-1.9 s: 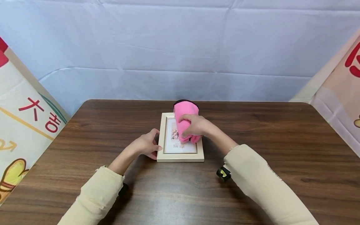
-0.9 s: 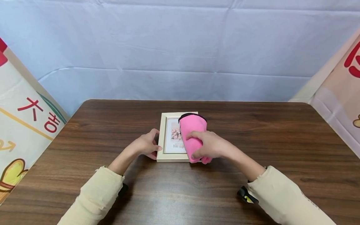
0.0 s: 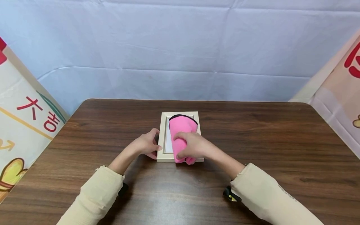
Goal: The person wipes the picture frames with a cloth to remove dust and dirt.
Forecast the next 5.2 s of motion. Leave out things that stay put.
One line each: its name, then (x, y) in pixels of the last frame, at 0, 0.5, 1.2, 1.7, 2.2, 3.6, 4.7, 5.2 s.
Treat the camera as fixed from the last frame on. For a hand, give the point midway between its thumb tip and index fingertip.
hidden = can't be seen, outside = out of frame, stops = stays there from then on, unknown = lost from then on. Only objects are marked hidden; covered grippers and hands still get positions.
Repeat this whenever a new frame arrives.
pink cloth with black trim: (183, 138) (176, 138) (184, 139) (188, 140) (182, 139) (187, 139) (184, 140) (176, 139)
right hand: (180, 149) (171, 149) (182, 151) (187, 151) (180, 151) (185, 151) (181, 152) (172, 150)

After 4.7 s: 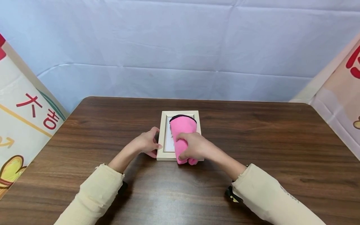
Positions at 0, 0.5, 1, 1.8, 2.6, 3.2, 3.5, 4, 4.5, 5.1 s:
pink cloth with black trim: (184, 139) (177, 138) (175, 138) (189, 138) (187, 138) (179, 139) (175, 138) (178, 138) (187, 138) (188, 139)
right hand: (182, 151) (172, 149) (171, 149) (188, 150) (186, 150) (176, 149) (171, 149) (175, 149) (186, 150) (188, 150)

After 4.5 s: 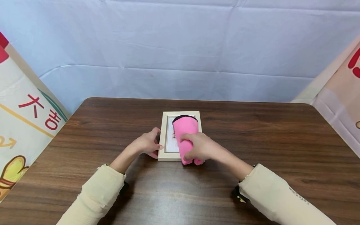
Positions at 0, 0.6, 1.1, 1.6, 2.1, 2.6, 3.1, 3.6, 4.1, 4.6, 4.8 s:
pink cloth with black trim: (188, 139) (189, 139) (185, 139) (177, 139) (176, 139) (185, 138) (189, 139) (187, 139) (182, 139) (176, 139) (176, 139)
right hand: (187, 150) (189, 151) (183, 151) (173, 150) (171, 150) (183, 150) (189, 150) (188, 151) (180, 150) (172, 150) (172, 149)

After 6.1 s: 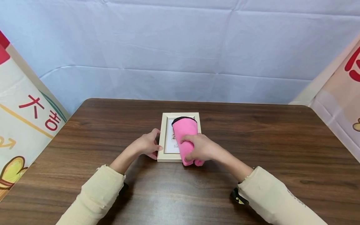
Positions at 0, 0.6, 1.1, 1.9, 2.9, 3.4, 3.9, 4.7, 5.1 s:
pink cloth with black trim: (187, 141) (181, 140) (175, 140) (188, 140) (183, 140) (176, 140) (179, 140) (188, 140) (187, 140)
right hand: (188, 152) (178, 151) (171, 150) (188, 151) (181, 151) (172, 150) (177, 151) (188, 152) (186, 152)

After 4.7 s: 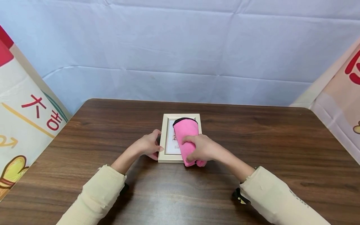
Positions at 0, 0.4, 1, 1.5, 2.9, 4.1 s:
pink cloth with black trim: (188, 141) (188, 141) (182, 141) (177, 140) (186, 141) (181, 140)
right hand: (189, 152) (187, 152) (178, 151) (174, 151) (186, 152) (179, 151)

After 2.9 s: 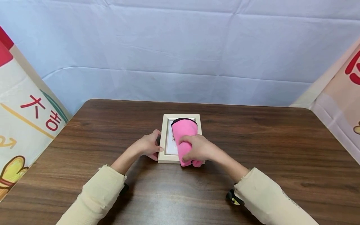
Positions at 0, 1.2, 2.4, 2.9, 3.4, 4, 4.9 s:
pink cloth with black trim: (186, 141) (181, 141) (184, 141) (178, 141) (178, 141) (188, 142) (206, 141)
right hand: (186, 152) (179, 151) (182, 152) (174, 151) (175, 151) (188, 152) (206, 151)

